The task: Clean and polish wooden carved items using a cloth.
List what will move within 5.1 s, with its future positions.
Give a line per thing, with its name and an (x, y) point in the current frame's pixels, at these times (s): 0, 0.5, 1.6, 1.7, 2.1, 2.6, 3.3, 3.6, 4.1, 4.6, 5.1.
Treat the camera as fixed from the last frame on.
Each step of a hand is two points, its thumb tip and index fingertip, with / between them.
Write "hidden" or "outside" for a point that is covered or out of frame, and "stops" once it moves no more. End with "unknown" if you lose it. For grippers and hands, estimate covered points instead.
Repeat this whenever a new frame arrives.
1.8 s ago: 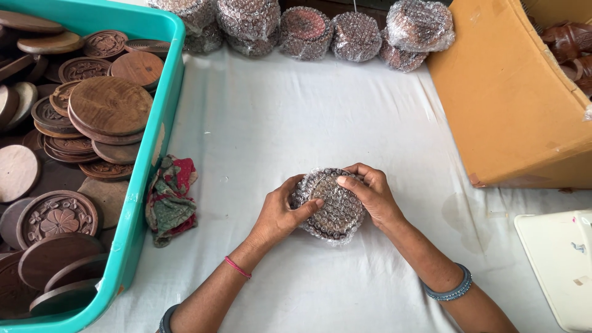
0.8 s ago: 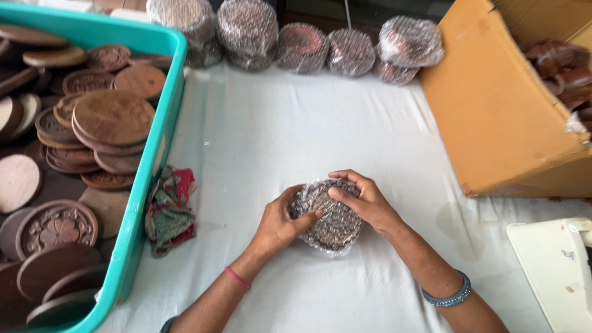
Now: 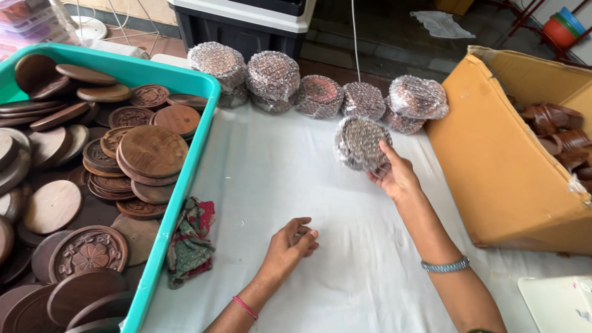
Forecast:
bubble-wrapped round bundle: (363, 143) (331, 84) (319, 80) (320, 80) (318, 81) (333, 82) stops
left hand: (313, 230)/(308, 220) (316, 235)/(315, 232) (313, 237)/(314, 235) (313, 237)/(313, 236) (314, 235)/(315, 233) (322, 245)/(322, 239) (326, 249)/(324, 240) (319, 252)/(319, 244) (322, 254)/(321, 247) (315, 255)/(315, 250) (318, 257)/(320, 249)
right hand: (382, 143)/(378, 148) (348, 79)/(344, 92) (320, 103)/(325, 77) (318, 103)/(322, 78) (314, 111)/(315, 83) (357, 228)/(357, 211) (449, 317)/(447, 301) (583, 247)/(585, 244) outside outside outside

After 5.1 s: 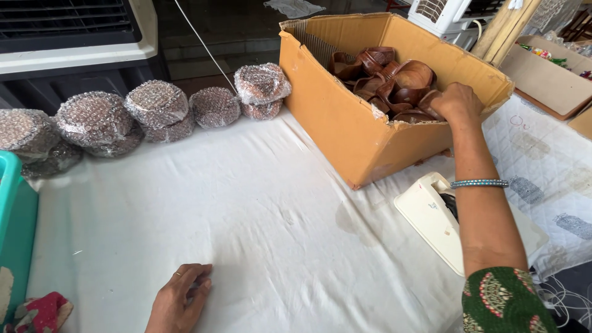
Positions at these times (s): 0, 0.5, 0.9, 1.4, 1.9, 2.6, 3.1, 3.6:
wooden coaster holder with scalloped rim: hidden hidden hidden hidden (367, 81) (365, 82) (366, 86) (392, 55)
glossy inlaid wooden coaster holder: (431, 103) (447, 103) (447, 103) (447, 103) (447, 103) (447, 103) (447, 103) hidden
right hand: (435, 98)/(445, 93) (351, 94)/(352, 88) (355, 93)/(363, 88) (368, 105)/(361, 88) (363, 87)/(366, 89) (355, 93)/(360, 91) (362, 90)/(363, 72) (417, 45)/(421, 26)

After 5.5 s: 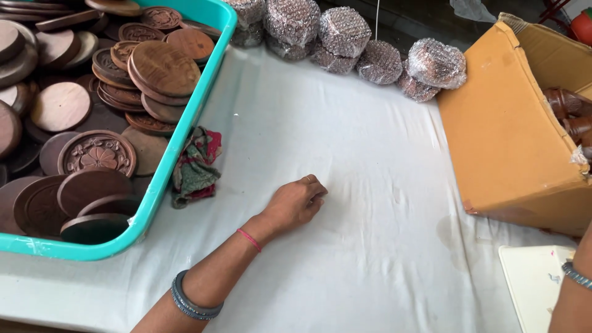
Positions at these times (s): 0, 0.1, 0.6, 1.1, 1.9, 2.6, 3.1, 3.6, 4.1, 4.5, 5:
red and green patterned cloth: (196, 166) (196, 166) (196, 166) (196, 166) (192, 151) (334, 217) (367, 198) (403, 172) (386, 180) (385, 181) (378, 185)
left hand: (318, 199)/(321, 194) (314, 195)/(318, 190) (294, 148)/(293, 143) (227, 154)/(223, 123) (221, 142)/(230, 128) (332, 202)/(338, 176) (329, 176)/(332, 167) (355, 213)/(357, 186) (358, 197)/(358, 193) (360, 204)/(363, 197) (359, 192)/(361, 193)

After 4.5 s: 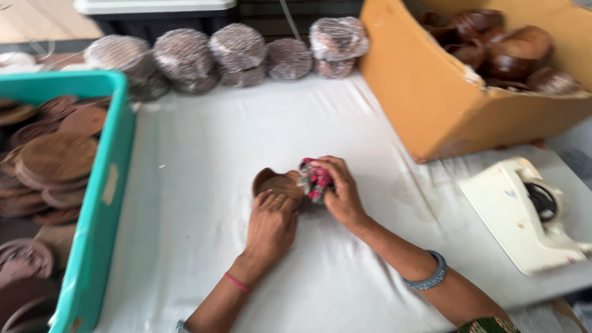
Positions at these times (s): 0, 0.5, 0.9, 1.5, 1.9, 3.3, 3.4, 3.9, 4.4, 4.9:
wooden coaster holder with scalloped rim: (278, 190) (286, 198) (287, 195) (297, 192) (294, 195) (301, 193) (296, 194) (304, 199) (296, 197) (297, 200)
red and green patterned cloth: (314, 179) (317, 183) (311, 167) (294, 164) (266, 182) (297, 172) (284, 181) (301, 180) (255, 203) (247, 204)
left hand: (296, 213)/(296, 205) (288, 202)/(294, 201) (290, 199)/(299, 196) (292, 202)/(299, 203) (292, 203)/(297, 200) (304, 225)/(303, 213) (301, 225)/(302, 210) (304, 237)/(301, 221) (297, 229)/(301, 218) (290, 227)/(296, 225)
right hand: (329, 189)/(313, 164) (290, 217)/(295, 183) (306, 177)/(300, 158) (314, 169)/(306, 162) (298, 196)/(294, 165) (319, 171)/(311, 163) (310, 186)/(309, 168) (320, 178)/(316, 173) (295, 200)/(296, 170) (290, 192)/(289, 167)

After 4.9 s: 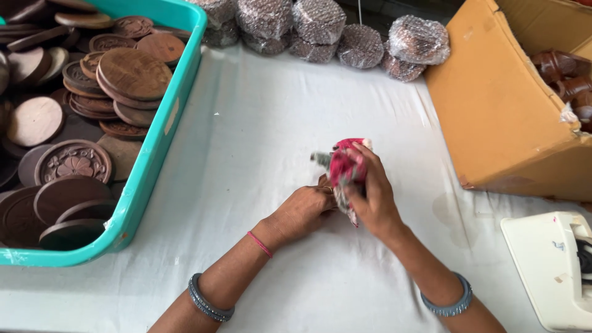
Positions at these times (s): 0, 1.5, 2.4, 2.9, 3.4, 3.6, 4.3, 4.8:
wooden coaster holder with scalloped rim: (333, 188) (345, 177) (340, 172) (348, 171) (364, 163) (354, 156) (362, 162) (357, 172)
red and green patterned cloth: (344, 170) (366, 154) (367, 176) (353, 197) (364, 189) (359, 171) (369, 176) (374, 170)
left hand: (329, 211)/(335, 211) (336, 207)/(332, 202) (357, 194)/(316, 137) (355, 153)/(343, 131) (370, 158)/(356, 129) (351, 135)/(349, 128) (358, 143)/(359, 130) (358, 151)/(361, 137)
right hand: (345, 177)/(351, 151) (367, 160)/(365, 148) (368, 171)/(362, 156) (345, 184)/(353, 167) (364, 175)/(366, 165) (366, 178)/(366, 146) (376, 179)/(373, 168) (366, 175)/(370, 155)

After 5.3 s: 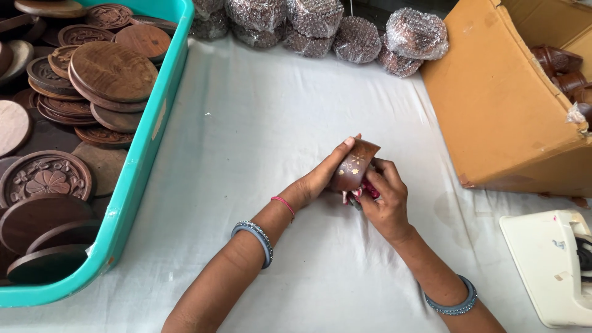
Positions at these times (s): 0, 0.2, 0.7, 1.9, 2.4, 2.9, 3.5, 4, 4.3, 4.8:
wooden coaster holder with scalloped rim: (354, 166) (361, 159) (365, 159) (357, 162) (361, 159) (361, 158) (356, 164) (355, 165) (359, 164) (361, 162)
red and green patterned cloth: (364, 190) (367, 184) (376, 165) (371, 183) (366, 185) (367, 180) (365, 174) (365, 187) (377, 172) (381, 178)
left hand: (354, 143)/(356, 133) (358, 147)/(353, 129) (362, 151)/(354, 126) (361, 149)/(355, 127) (362, 151)/(355, 130) (361, 151)/(354, 126) (354, 147)/(352, 128) (354, 148)/(352, 129) (360, 153)/(351, 127) (364, 156)/(349, 125)
right hand: (360, 184)/(361, 165) (368, 175)/(368, 159) (374, 168)/(371, 151) (375, 178)/(366, 158) (374, 176)/(366, 159) (371, 176)/(366, 160) (368, 177)/(360, 163) (368, 181)/(359, 160) (374, 171)/(368, 156) (376, 172)/(370, 157)

